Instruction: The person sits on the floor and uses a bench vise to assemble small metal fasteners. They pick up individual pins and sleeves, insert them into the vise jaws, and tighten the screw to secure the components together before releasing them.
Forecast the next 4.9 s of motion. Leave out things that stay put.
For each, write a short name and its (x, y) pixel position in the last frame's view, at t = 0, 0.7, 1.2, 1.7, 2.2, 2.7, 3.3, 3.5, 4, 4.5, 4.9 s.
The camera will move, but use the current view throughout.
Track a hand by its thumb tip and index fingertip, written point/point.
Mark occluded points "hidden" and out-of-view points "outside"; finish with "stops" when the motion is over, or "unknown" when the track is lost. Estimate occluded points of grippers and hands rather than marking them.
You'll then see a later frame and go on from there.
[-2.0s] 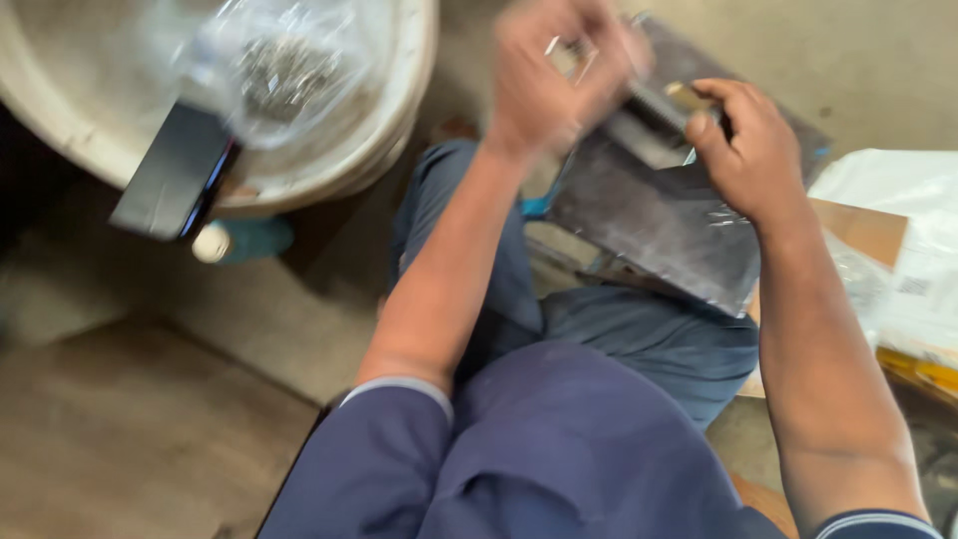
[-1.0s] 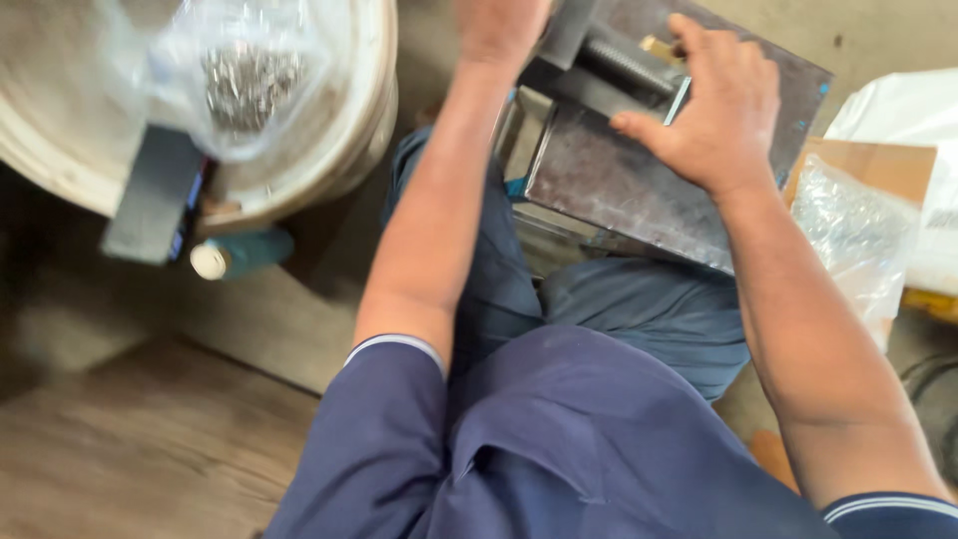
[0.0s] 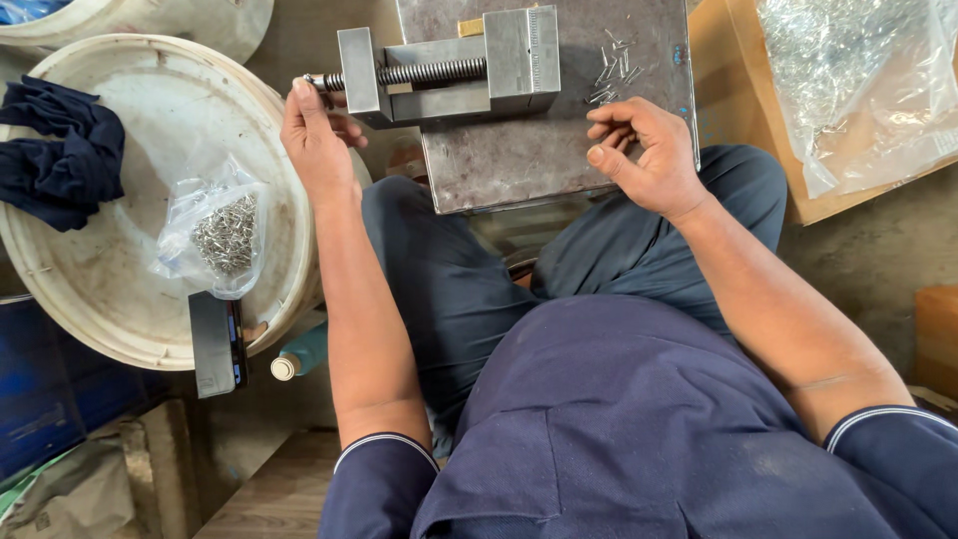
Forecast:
steel vise screw handle: (311, 82) (318, 81) (298, 132) (298, 132) (298, 132) (298, 132) (298, 132) (298, 132) hidden hidden hidden
handful of small metal pins: (533, 49) (533, 49) (533, 49) (534, 101) (535, 146) (535, 146) (534, 145) (537, 146) (537, 144) (528, 159) (499, 201)
left hand: (295, 83)/(334, 92) (304, 76)/(345, 108) (388, 146)/(413, 158) (467, 102)/(562, 116) (466, 101)/(558, 112) (475, 103)/(562, 116) (476, 101)/(561, 115) (478, 101)/(564, 115) (473, 100)/(563, 113) (484, 113)/(551, 125) (469, 166)/(510, 170)
right hand: (592, 152)/(595, 119) (588, 155)/(592, 126) (568, 136)/(592, 40) (531, 145)/(518, 32) (540, 166)/(551, 32) (532, 63)/(533, 47) (538, 47)/(531, 42) (544, 40)/(535, 37) (552, 94)/(527, 85) (601, 128)/(599, 112) (551, 147)/(545, 123)

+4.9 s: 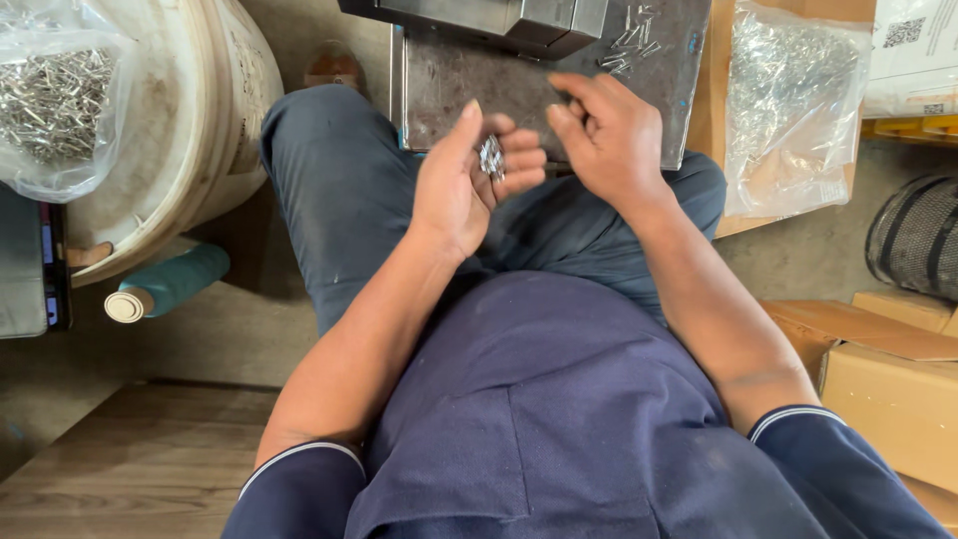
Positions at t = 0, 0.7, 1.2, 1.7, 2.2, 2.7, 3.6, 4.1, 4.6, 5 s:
handful of small metal pins: (491, 157) (459, 120) (453, 119) (456, 121) (461, 120) (458, 122) hidden hidden hidden hidden
left hand: (467, 104)/(508, 124) (432, 76)/(478, 81) (419, 77)/(470, 78) (422, 78)/(470, 78) (422, 76)/(479, 73) (394, 69)/(470, 76) outside outside outside outside
right hand: (557, 111)/(559, 82) (529, 105)/(527, 74) (551, 129)/(550, 99) (528, 115)/(529, 104) (532, 113)/(541, 114) (530, 104)/(524, 93) (568, 127)/(568, 119) (590, 150)/(592, 153) stops

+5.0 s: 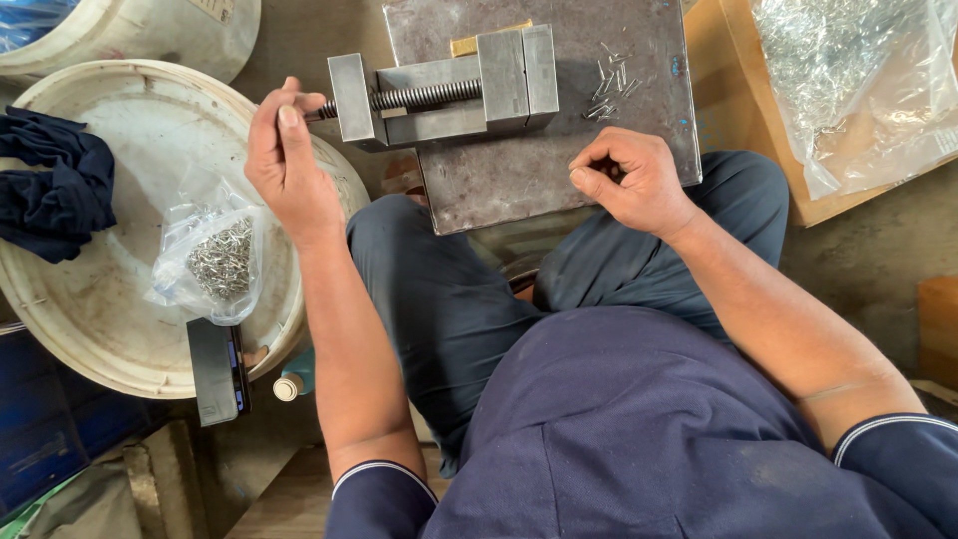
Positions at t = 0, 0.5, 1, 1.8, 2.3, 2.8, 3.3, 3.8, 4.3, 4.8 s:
small metal pin: hidden hidden hidden (567, 138) (553, 157) (519, 73) stops
left hand: (291, 113)/(296, 90) (296, 126)/(295, 107) (379, 168)/(373, 159) (529, 161)/(520, 138) (545, 163)/(552, 173) (537, 165)/(542, 150) (542, 168)/(544, 151) (536, 168)/(538, 149) (539, 169)/(539, 150) (549, 170)/(545, 151)
right hand: (577, 175)/(580, 172) (572, 175)/(576, 171) (645, 117)/(643, 112) (572, 137)/(577, 141) (560, 158)/(563, 153) (532, 67)/(536, 60) (533, 63)/(535, 64) (652, 69)/(651, 62) (618, 102)/(623, 99) (646, 89)/(644, 84)

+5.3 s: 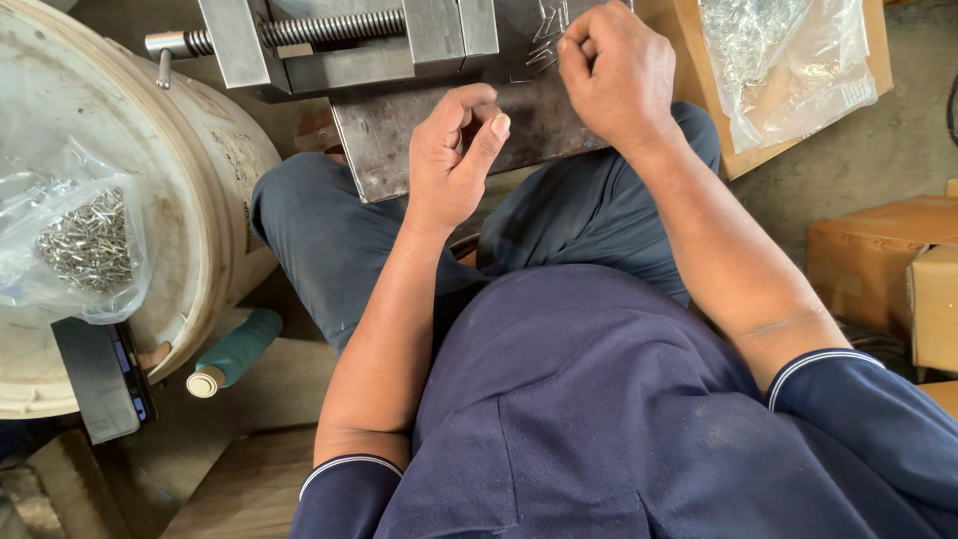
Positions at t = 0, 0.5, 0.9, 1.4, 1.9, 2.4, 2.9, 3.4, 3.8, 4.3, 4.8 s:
small metal pin: (564, 37) (503, 101) (498, 6) outside outside hidden hidden hidden hidden hidden hidden
small metal pin: hidden hidden hidden hidden hidden hidden hidden (516, 80) (510, 73) (505, 84) (506, 108)
left hand: (504, 120)/(496, 98) (495, 109)/(501, 120) (490, 112)/(497, 99) (502, 119)/(497, 97) (504, 120)/(499, 98) (493, 114)/(490, 97) (488, 112)/(485, 108) (489, 112)/(485, 97) (495, 114)/(488, 96) (518, 120)/(514, 109) (504, 120)/(502, 121)
right hand: (565, 40)/(577, 44) (520, 95)/(516, 92) (510, 15)/(513, 6) outside outside outside (526, 72)/(521, 59) (525, 72)/(520, 61) (513, 77)/(523, 67) (516, 82)/(517, 81) (517, 99)/(522, 90)

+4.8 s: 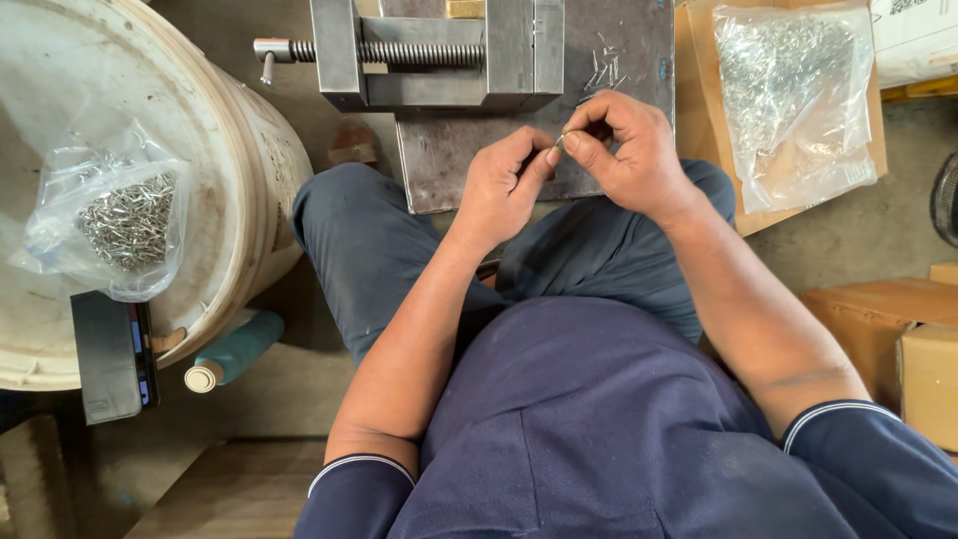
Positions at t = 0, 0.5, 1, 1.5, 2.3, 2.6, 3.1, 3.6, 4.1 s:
small metal pin: (558, 142) (548, 14) (539, 21) hidden hidden hidden hidden hidden hidden
small metal pin: hidden hidden hidden hidden (568, 134) (566, 138) (559, 151) (545, 14) (537, 21)
left hand: (555, 152)/(552, 153) (559, 154)/(551, 132) (561, 156)/(553, 132) (556, 156)/(552, 133) (563, 153)/(566, 137) (560, 155)/(557, 154) (563, 168)/(555, 170) (558, 156)/(553, 143) (558, 159)/(554, 146)
right hand: (570, 136)/(575, 128) (576, 13)/(573, 10) (561, 25)/(561, 25) (617, 104)/(619, 96) (580, 130)/(581, 132) (576, 139)/(576, 135) (570, 155)/(568, 139) (562, 14)/(564, 13) (556, 18)/(554, 13)

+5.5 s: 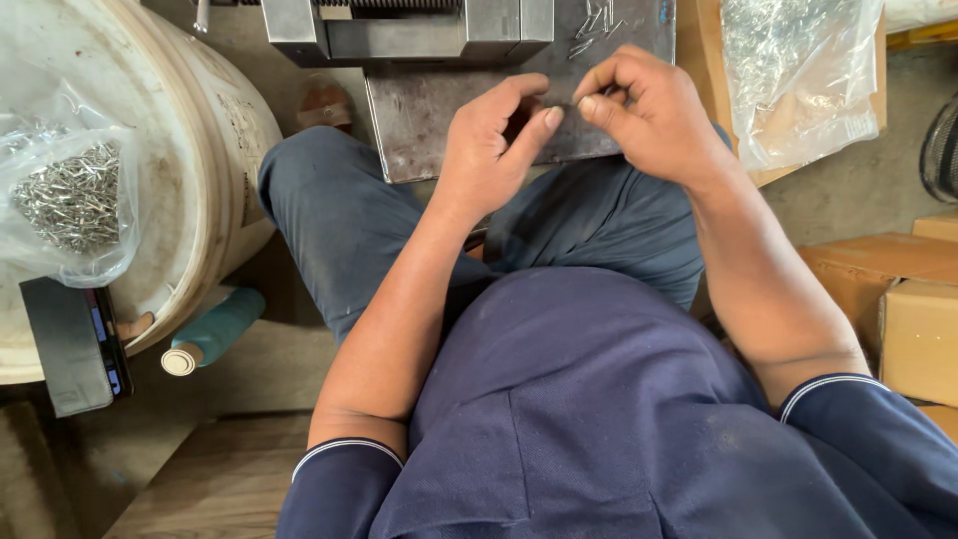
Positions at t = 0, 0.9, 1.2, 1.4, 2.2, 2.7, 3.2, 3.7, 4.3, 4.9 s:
small metal pin: (575, 103) outside outside outside hidden hidden hidden hidden hidden hidden
small metal pin: hidden hidden hidden hidden hidden (589, 35) (558, 98) (557, 99) (561, 70) outside
left hand: (556, 117)/(546, 97) (537, 106)/(536, 108) (542, 111)/(537, 111) (542, 111)/(537, 111) (546, 112)/(535, 112) (549, 115)/(541, 108) (563, 124)/(557, 73) (553, 113)/(562, 95) (550, 112)/(548, 120) (535, 100)/(541, 111)
right hand: (586, 104)/(586, 94) outside outside outside (610, 43)/(615, 29) (594, 47)/(604, 46) (569, 91)/(567, 94) (571, 94)/(569, 98) (572, 65)/(579, 59) outside

